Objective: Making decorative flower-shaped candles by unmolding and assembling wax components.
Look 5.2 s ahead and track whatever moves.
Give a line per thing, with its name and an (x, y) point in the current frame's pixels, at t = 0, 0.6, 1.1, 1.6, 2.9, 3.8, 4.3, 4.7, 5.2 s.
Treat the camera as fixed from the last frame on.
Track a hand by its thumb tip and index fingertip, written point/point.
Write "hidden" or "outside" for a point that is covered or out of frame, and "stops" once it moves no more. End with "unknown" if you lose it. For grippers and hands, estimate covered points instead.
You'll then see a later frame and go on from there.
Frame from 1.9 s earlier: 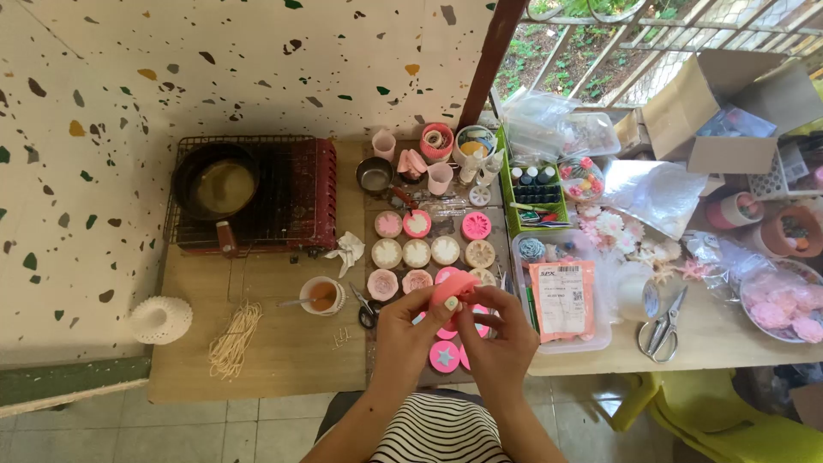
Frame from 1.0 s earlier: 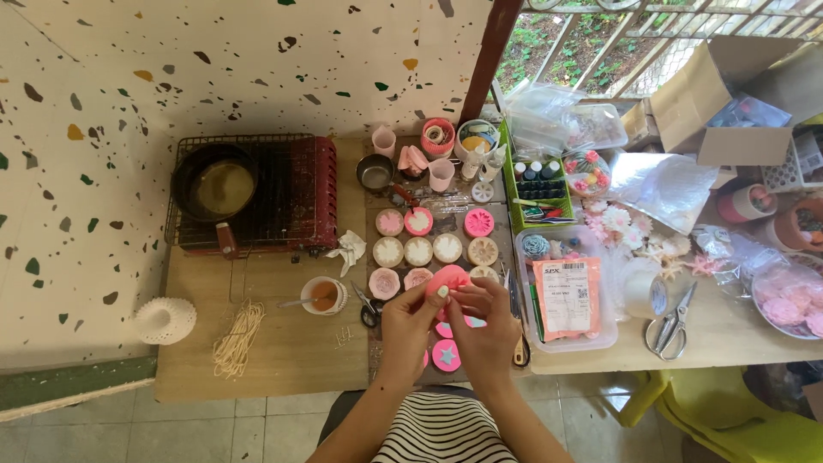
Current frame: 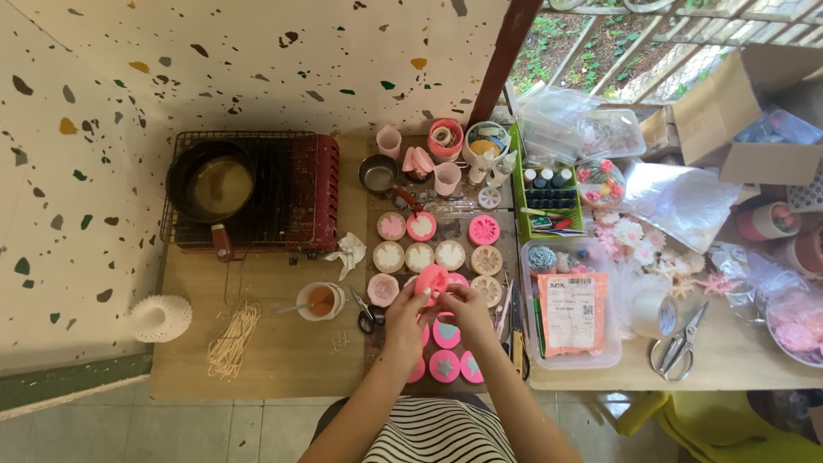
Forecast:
pink silicone flower mold: (432, 282) (454, 228) stops
pink silicone flower mold: (420, 226) (420, 226) (420, 226) (421, 221) (469, 343) (486, 319) (483, 322) (486, 305) (481, 332)
white wax flower: (420, 225) (420, 225) (420, 225) (422, 221) (469, 343) (485, 318) (483, 323) (486, 306) (483, 332)
left hand: (425, 293)/(426, 279) (367, 321)/(373, 311) (379, 325)/(381, 318) (356, 329)/(365, 331) (471, 365)/(482, 331) (477, 302)/(488, 298) (481, 310)/(491, 307) (475, 294)/(485, 286) (472, 310)/(489, 310)
right hand: (442, 293)/(440, 290) (461, 223)/(461, 217) (453, 224)/(456, 223) (411, 235)/(437, 213) (499, 313)/(482, 307) (514, 327)/(494, 318) (502, 334)/(490, 321) (503, 326)/(498, 308) (502, 348)/(487, 338)

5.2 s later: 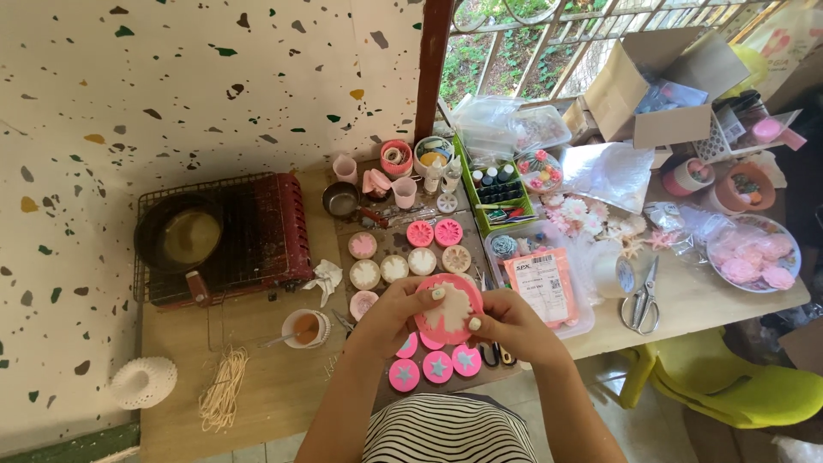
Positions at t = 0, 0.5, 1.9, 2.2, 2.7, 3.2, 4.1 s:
pink silicone flower mold: (447, 307) (444, 288) (451, 284) (454, 289) (452, 284) (488, 278) (465, 266)
white wax flower: (449, 307) (445, 290) (454, 291) (459, 295) (458, 301) (530, 259) (592, 244)
left hand: (436, 291)/(453, 290) (438, 282)/(443, 278) (430, 271)/(449, 282) (432, 273)/(453, 279) (431, 272)/(447, 275) (471, 264)/(481, 274) (440, 258)/(453, 258)
right hand: (471, 321)/(458, 318) (456, 310)/(454, 298) (440, 311)/(463, 263) (447, 315)/(470, 267) (450, 322)/(469, 277) (554, 251)/(539, 247) (596, 243)/(594, 242)

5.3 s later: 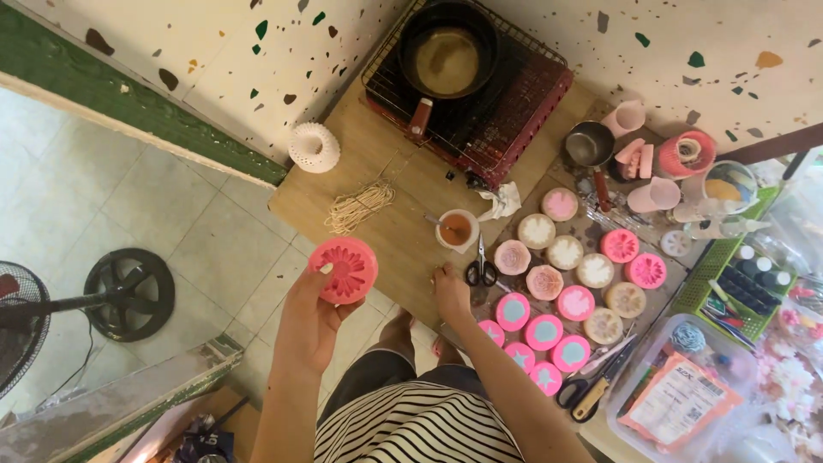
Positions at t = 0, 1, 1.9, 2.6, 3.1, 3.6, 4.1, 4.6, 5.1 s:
pink silicone flower mold: (343, 270) (646, 347) (693, 375) (675, 370) (622, 320) (603, 255) (598, 237) stops
left hand: (323, 271)/(336, 255) (595, 322)/(602, 331) (642, 366)/(636, 355) (625, 352)/(629, 344) (589, 319)/(598, 319) (491, 264)/(492, 280) (481, 250)/(486, 262) (477, 251)/(483, 262) (472, 251)/(481, 262)
right hand: (437, 281)/(436, 278) (624, 365)/(674, 365) (647, 374)/(724, 396) (642, 363)/(713, 377) (610, 332)/(607, 322) (609, 254)/(610, 243) (607, 232)/(609, 228) (602, 218)/(600, 218) (587, 227)/(593, 227)

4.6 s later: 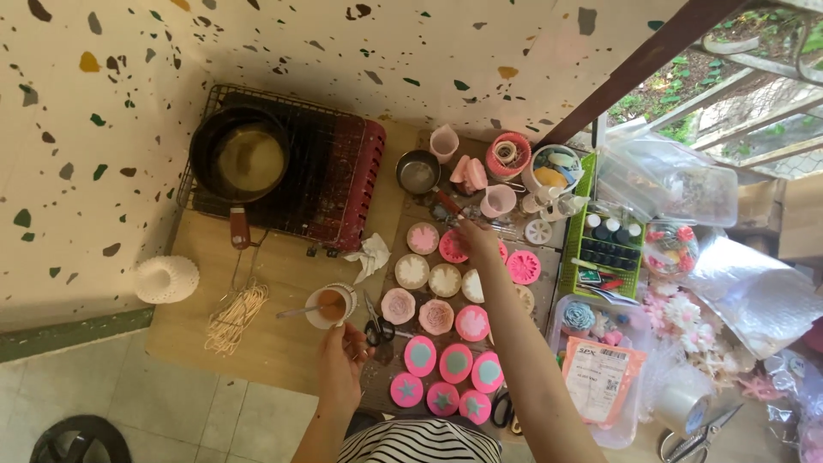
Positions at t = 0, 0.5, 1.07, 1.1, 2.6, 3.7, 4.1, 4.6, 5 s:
beige silicone flower mold: (422, 238) (422, 238) (411, 248) (412, 259) (522, 421) (507, 420) (521, 407) (516, 425) (522, 418)
pink wax flower: (422, 238) (422, 238) (415, 247) (416, 258) (522, 418) (510, 429) (523, 414) (518, 437) (524, 433)
left hand: (338, 325)/(349, 333) (333, 328)/(346, 335) (370, 310)/(373, 299) (378, 307)/(380, 294) (517, 404)/(533, 401) (514, 409)/(514, 396) (511, 385)/(523, 388) (518, 404)/(530, 408) (528, 413)/(529, 387)
right hand: (462, 219)/(463, 218) (456, 231)/(463, 228) (401, 259)/(430, 234) (402, 271)/(430, 243) (568, 425)/(531, 394) (519, 433)/(509, 413) (544, 427)/(525, 399) (526, 454)/(519, 422) (507, 433)/(513, 417)

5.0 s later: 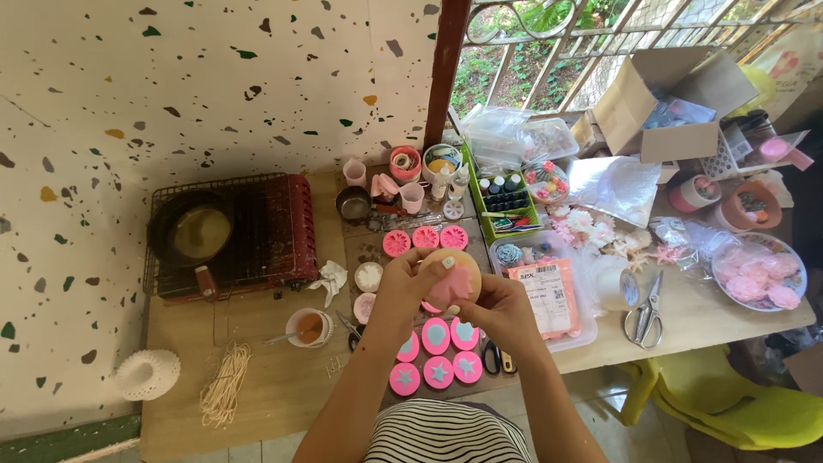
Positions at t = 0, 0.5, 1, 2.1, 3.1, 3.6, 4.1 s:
beige silicone flower mold: (450, 279) (447, 283) (461, 281) (470, 278) (423, 270) (338, 267) (235, 379)
pink wax flower: (451, 282) (447, 284) (466, 283) (497, 277) (602, 252) (592, 224) (592, 224)
left hand: (443, 261)/(446, 258) (433, 260)/(446, 265) (439, 268)/(450, 277) (459, 271)/(466, 274) (399, 267)/(407, 265) (315, 279)/(326, 274) (199, 404)/(211, 384)
right hand: (454, 307)/(456, 298) (458, 308)/(458, 293) (448, 310)/(481, 259) (481, 293)/(508, 262) (602, 241)/(605, 243) (520, 245)/(520, 241) (344, 364)/(340, 364)

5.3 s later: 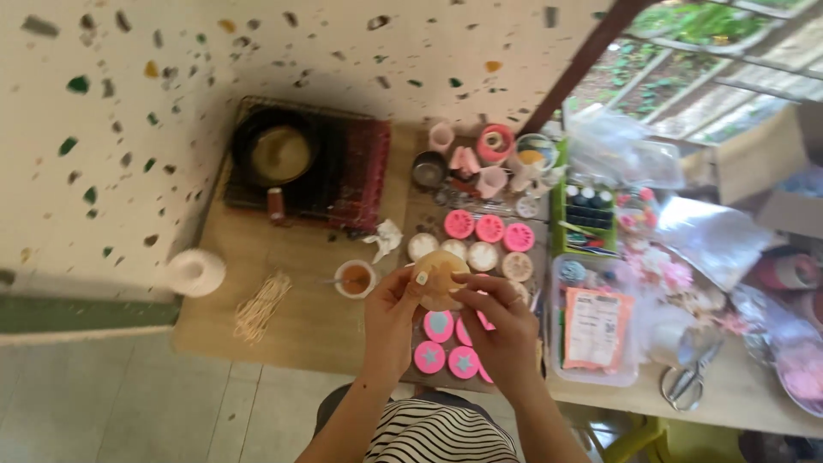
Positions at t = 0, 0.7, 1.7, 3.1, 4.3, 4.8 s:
beige silicone flower mold: (440, 279) (504, 288) (514, 291) (508, 298) (517, 303) (514, 301)
left hand: (415, 276)/(427, 270) (485, 281)/(493, 279) (501, 287)/(503, 283) (492, 282)/(502, 284) (521, 304)/(512, 298) (513, 301)/(509, 297)
right hand: (467, 305)/(462, 293) (517, 303)/(548, 278) (522, 301)/(558, 276) (522, 312)/(528, 302) (520, 312)/(546, 292) (517, 314)/(538, 295)

